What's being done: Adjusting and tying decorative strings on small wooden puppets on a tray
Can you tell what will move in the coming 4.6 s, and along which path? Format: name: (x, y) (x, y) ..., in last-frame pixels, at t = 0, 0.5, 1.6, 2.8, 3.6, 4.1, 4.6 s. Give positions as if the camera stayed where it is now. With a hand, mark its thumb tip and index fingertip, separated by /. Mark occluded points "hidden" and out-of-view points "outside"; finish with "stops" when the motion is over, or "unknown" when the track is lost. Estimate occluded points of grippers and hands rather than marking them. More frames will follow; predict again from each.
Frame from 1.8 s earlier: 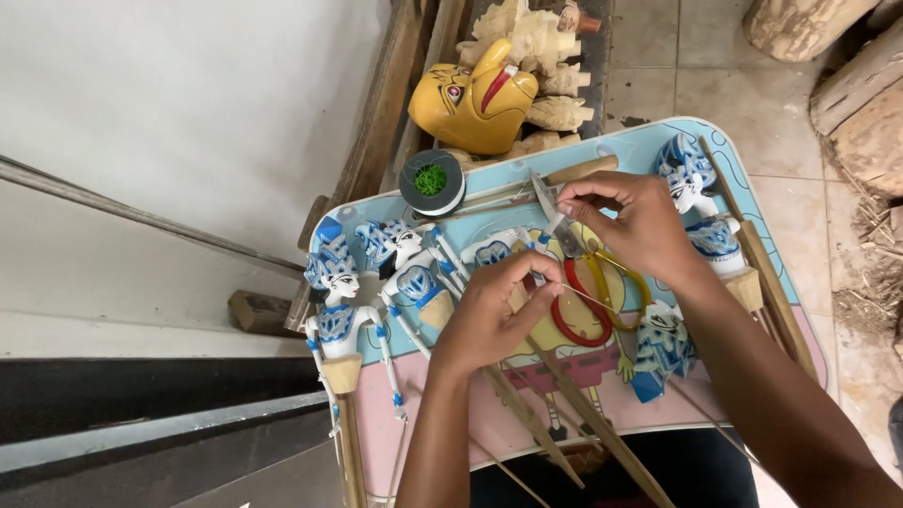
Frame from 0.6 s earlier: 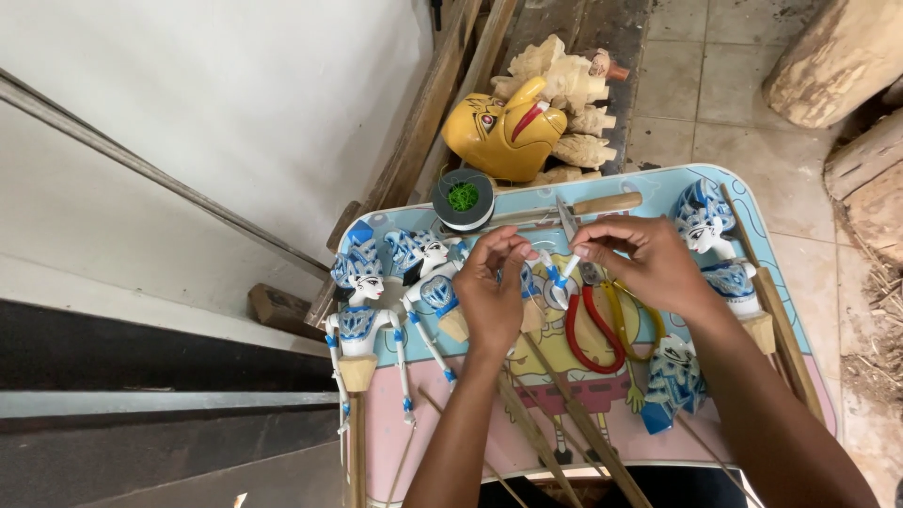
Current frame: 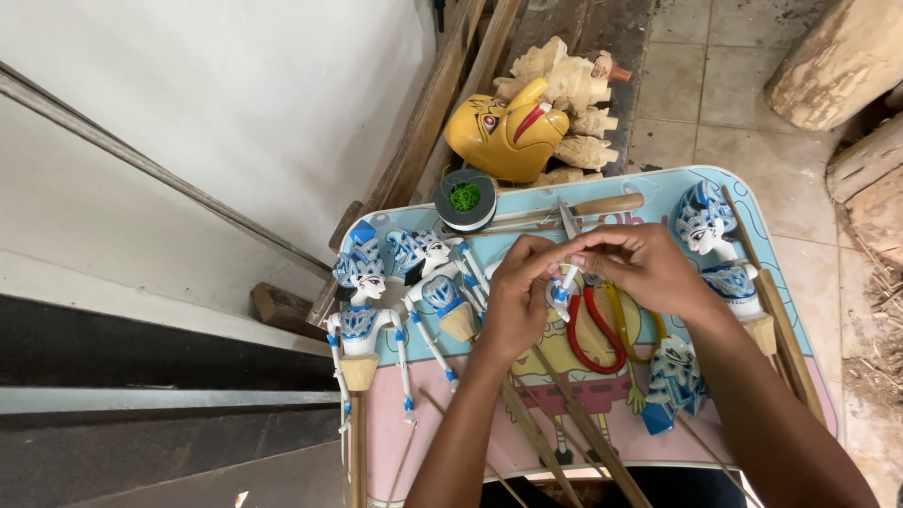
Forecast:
white and blue puppet arm segment: (569, 278) (570, 279) (570, 280) (552, 274) (548, 278) stops
thin white string: (569, 263) (583, 271) (580, 262) (545, 256) (505, 253) (510, 258) (520, 269)
left hand: (547, 261)/(577, 239) (569, 267)/(568, 242) (562, 272)/(577, 263) (497, 248)/(502, 246) (484, 247)/(486, 241) (489, 249)/(491, 243) (497, 250)/(500, 244)
right hand: (576, 257)/(564, 252) (577, 257)/(568, 252) (579, 262)/(570, 247) (583, 264)/(573, 246) (590, 280)/(577, 275) (590, 279)/(564, 276) (596, 273)/(563, 259)

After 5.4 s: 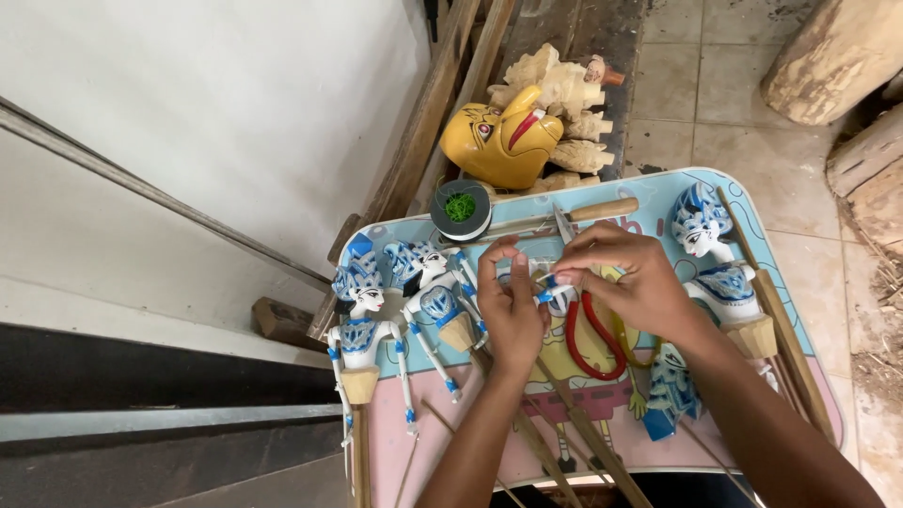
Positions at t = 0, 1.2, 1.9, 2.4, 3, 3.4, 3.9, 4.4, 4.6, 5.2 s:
white and blue puppet arm segment: (553, 292) (581, 315) (582, 324) (573, 308) stops
thin white string: (540, 268) (598, 298) (605, 307) (602, 287) (583, 272) (572, 263) (583, 285) (574, 279) (580, 280) (581, 283)
left hand: (510, 259)/(515, 256) (567, 279)/(569, 269) (574, 284)/(576, 264) (554, 266)/(558, 261) (549, 263)/(553, 262) (554, 267)/(544, 257) (553, 263)/(556, 259) (553, 265)/(554, 264) (559, 267)/(559, 264) (558, 266)/(558, 257)
right hand: (559, 273)/(547, 270) (565, 285)/(556, 278) (578, 288)/(560, 281) (578, 272)/(569, 275) (578, 263)/(569, 256) (577, 259)/(568, 253) (570, 274)/(558, 268) (575, 284)/(567, 258) (579, 279)/(566, 264) (573, 273)/(563, 271)

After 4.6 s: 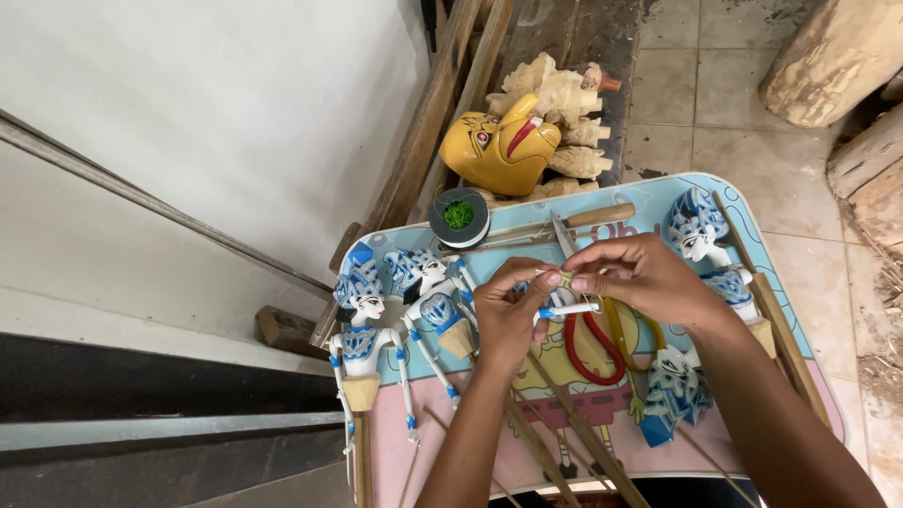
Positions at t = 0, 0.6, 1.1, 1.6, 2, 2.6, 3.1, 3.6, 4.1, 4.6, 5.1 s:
thin white string: (576, 285) (577, 288) (569, 267) (562, 264) (581, 284) (572, 279) (577, 274) (580, 278) (571, 282) (582, 283) (581, 282)
left hand: (554, 273)/(555, 270) (553, 272)/(553, 263) (536, 267)/(543, 264) (539, 264)/(545, 267) (543, 263)/(550, 267) (547, 262)/(557, 265) (547, 263)/(549, 259) (550, 265)/(555, 263) (544, 269)/(551, 270) (544, 266)/(549, 265) (550, 271)/(552, 264)
right hand: (575, 284)/(561, 269) (568, 279)/(559, 277) (573, 269)/(565, 271) (569, 269)/(559, 265) (568, 268)/(555, 256) stops

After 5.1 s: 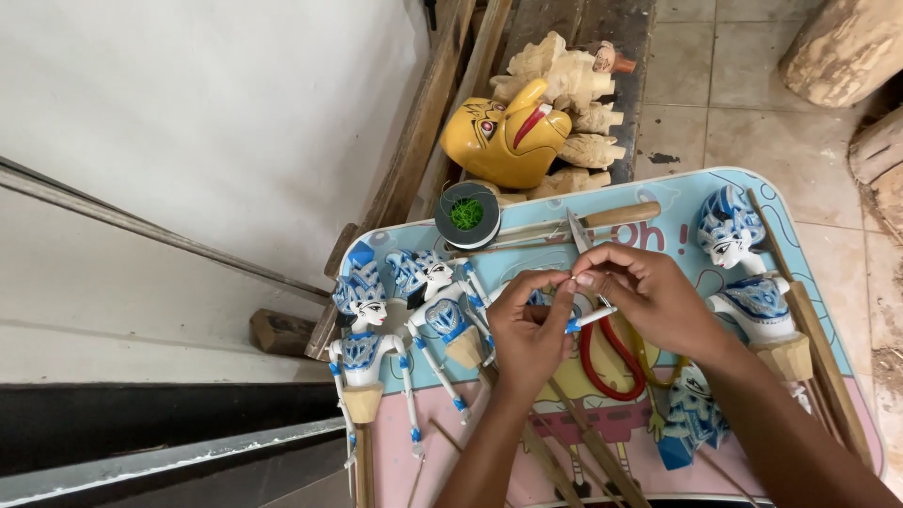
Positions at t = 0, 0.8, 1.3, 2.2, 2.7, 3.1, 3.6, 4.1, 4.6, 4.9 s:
thin white string: (600, 298) (600, 295) (585, 284) (602, 299) (599, 296) (598, 294) (601, 296) (607, 299) (574, 292) (573, 292)
left hand: (564, 284)/(567, 276) (564, 283)/(567, 279) (566, 287)/(567, 287) (564, 284)/(572, 283) (567, 285)/(573, 278) (566, 285)/(567, 286) (584, 294)/(576, 282) (566, 285)/(574, 283) (547, 282)/(563, 285) (547, 282)/(560, 283)
right hand: (583, 274)/(567, 275) (588, 279)/(583, 269) (589, 276)/(582, 265) (587, 278)/(573, 289) (589, 277)/(573, 285) (591, 275)/(575, 282) (590, 276)/(575, 282) (588, 278)/(577, 280) (589, 287)/(573, 284) (594, 289)/(574, 285)

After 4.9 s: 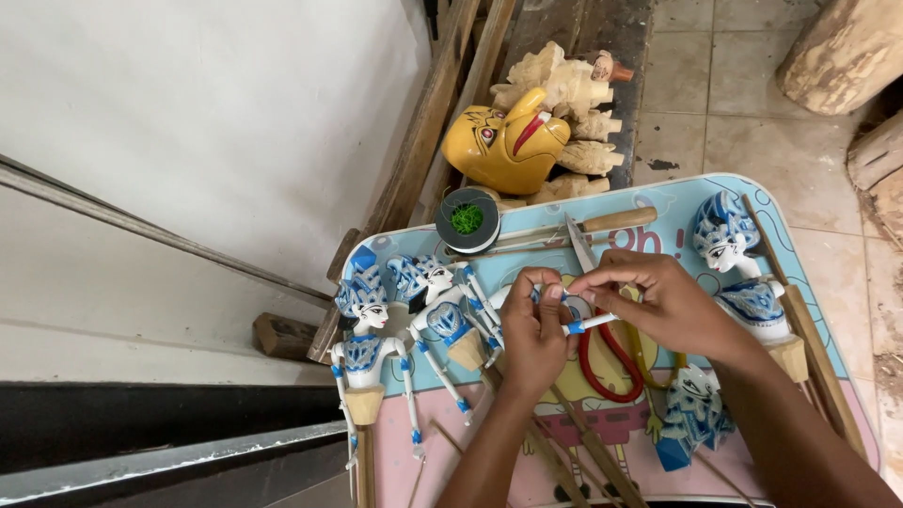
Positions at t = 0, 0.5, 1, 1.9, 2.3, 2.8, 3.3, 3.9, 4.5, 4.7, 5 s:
white and blue puppet arm segment: (590, 323) (591, 297) (565, 279) (537, 266) (553, 272) (594, 291) (611, 309) (618, 328) (616, 338) (619, 344) (620, 348)
thin white string: (571, 296) (584, 274) (596, 262) (587, 261) (604, 258) (627, 261) (635, 281) (637, 293) stops
left hand: (545, 287)/(559, 287) (572, 297)/(567, 274) (541, 287)/(539, 268) (518, 278)/(519, 264) (531, 279)/(547, 268) (587, 302)/(594, 288) (604, 320)/(606, 310) (612, 339)/(608, 341) (619, 355)/(599, 353) (628, 367)/(602, 364) (628, 375)/(600, 365)
right hand: (592, 293)/(572, 289) (600, 263)/(577, 255) (601, 271)/(578, 284) (632, 273)/(621, 292) (649, 260)/(638, 281) (675, 241)/(657, 255) (682, 241)/(665, 254) (662, 242)/(655, 231) (675, 223)/(675, 213) (675, 222)/(674, 209) (660, 232)/(665, 210)

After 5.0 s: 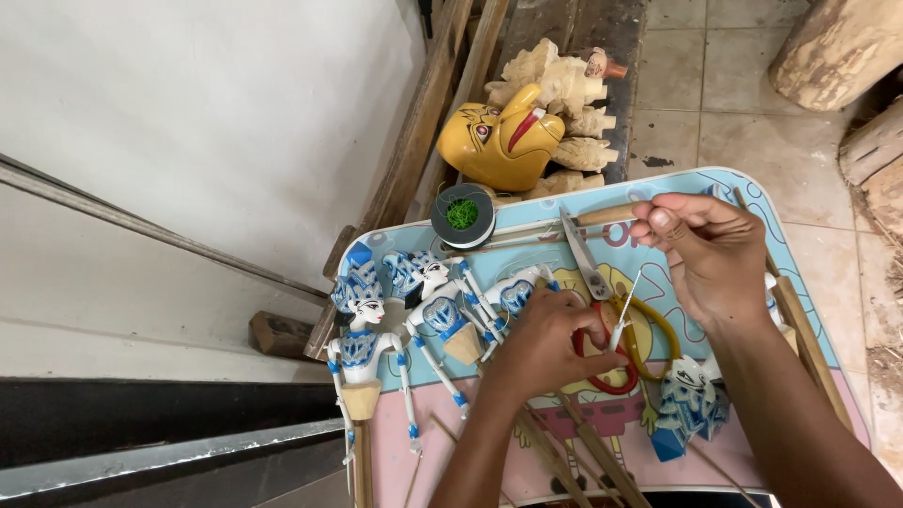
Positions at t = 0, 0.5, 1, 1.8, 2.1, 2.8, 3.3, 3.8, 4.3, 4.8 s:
white and blue puppet arm segment: (615, 337) (592, 335) stops
thin white string: (635, 286) (598, 291) (579, 293) (579, 308) (580, 308) (579, 301) (590, 306) stops
left hand: (623, 364)/(596, 354) (587, 292)/(572, 250) (557, 272)/(559, 259) (582, 293)/(584, 279) (582, 290)/(587, 276) (575, 284)/(582, 270) (577, 291)/(564, 255) (557, 319)/(568, 295) (562, 285)/(571, 272) (556, 280)/(562, 263)
right hand: (654, 222)/(659, 200) (590, 264)/(602, 251) (581, 278)/(575, 261) (590, 298)/(579, 305) (590, 295)/(586, 308) (585, 282)/(572, 296) (583, 283)/(571, 291) (575, 277)/(569, 283) (582, 268)/(580, 275) (574, 272)/(570, 272)

